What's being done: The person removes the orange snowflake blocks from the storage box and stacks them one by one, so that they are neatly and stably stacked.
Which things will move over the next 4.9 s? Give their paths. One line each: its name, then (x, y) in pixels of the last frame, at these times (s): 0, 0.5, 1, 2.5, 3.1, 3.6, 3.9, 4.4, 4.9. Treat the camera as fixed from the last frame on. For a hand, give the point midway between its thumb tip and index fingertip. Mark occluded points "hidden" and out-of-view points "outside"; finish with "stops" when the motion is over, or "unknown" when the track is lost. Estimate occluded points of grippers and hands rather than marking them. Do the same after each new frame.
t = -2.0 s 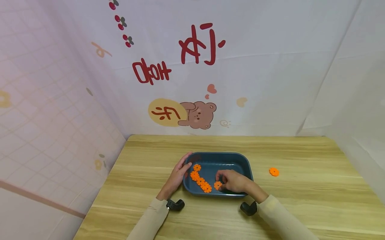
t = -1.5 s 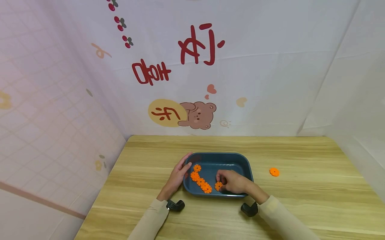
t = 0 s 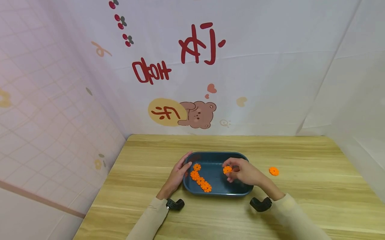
orange snowflake block: (227, 171) (234, 168) (240, 163) (271, 161) (275, 166) (275, 168) stops
right hand: (226, 174) (232, 172) (239, 167) (271, 164) (276, 168) (276, 171) stops

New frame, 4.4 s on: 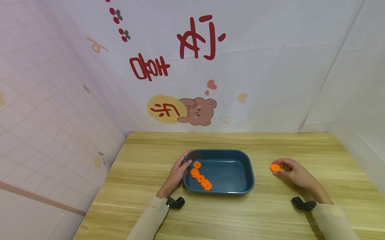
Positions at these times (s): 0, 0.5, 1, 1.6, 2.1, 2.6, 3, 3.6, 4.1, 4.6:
right hand: (275, 171) (275, 170) (276, 170) (268, 159) (239, 153) (209, 167) (203, 177) stops

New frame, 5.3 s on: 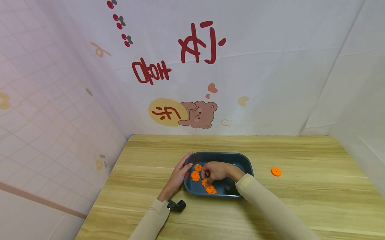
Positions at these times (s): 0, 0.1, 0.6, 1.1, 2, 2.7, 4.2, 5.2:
orange snowflake block: (206, 183) (206, 181) (207, 177) (212, 168) (220, 162) (229, 158) (275, 161) (276, 169)
right hand: (205, 184) (205, 184) (206, 178) (209, 168) (218, 165) (227, 161) (276, 164) (277, 172)

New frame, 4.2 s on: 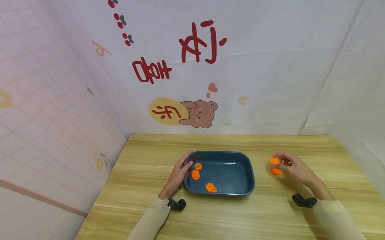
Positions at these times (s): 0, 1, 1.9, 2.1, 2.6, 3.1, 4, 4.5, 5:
orange snowflake block: (274, 161) (276, 168) stops
right hand: (276, 163) (277, 171) (276, 171) (276, 171) (276, 172) (278, 169) (250, 153) (223, 158) (210, 173)

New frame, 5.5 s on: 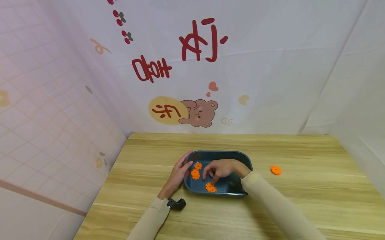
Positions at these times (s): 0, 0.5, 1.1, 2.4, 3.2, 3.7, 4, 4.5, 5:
orange snowflake block: (210, 187) (210, 186) (209, 184) (208, 174) (228, 155) (243, 156) (251, 155) (268, 156) (279, 160)
right hand: (208, 184) (208, 188) (209, 187) (209, 175) (227, 156) (242, 159) (251, 158) (269, 158) (279, 163)

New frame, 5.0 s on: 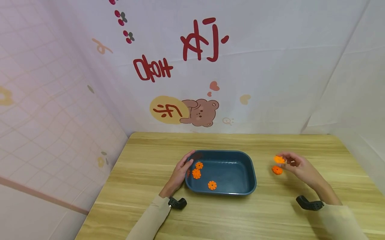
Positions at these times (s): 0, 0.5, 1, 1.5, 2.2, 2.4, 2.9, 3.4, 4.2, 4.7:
orange snowflake block: (280, 159) (282, 165) (278, 168) stops
right hand: (281, 163) (283, 168) (279, 170) (278, 171) (278, 171) (277, 171) (278, 170) (275, 163) (242, 147) (217, 158)

